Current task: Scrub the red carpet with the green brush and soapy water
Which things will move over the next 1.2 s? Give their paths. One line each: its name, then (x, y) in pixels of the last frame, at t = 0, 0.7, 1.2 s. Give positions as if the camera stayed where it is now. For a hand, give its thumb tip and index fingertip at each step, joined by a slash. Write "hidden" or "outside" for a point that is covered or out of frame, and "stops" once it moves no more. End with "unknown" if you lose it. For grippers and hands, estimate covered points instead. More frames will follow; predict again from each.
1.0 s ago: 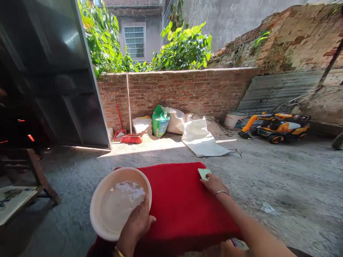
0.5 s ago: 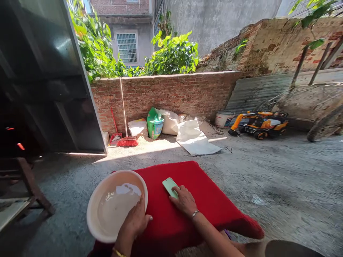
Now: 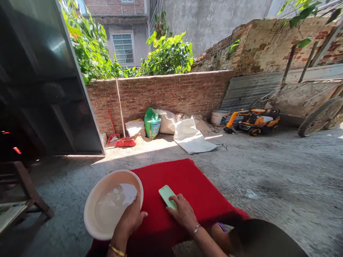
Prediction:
light green scrub brush: (169, 197) (157, 216) (169, 205)
right hand: (169, 206)/(167, 200) (162, 228)/(156, 218) (171, 217)/(168, 210)

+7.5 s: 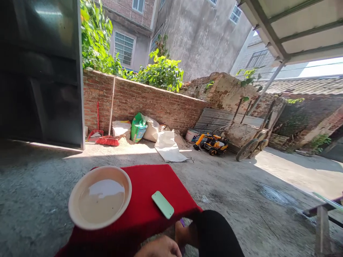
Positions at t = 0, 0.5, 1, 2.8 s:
light green scrub brush: (163, 204) (163, 204) (160, 202) (141, 188)

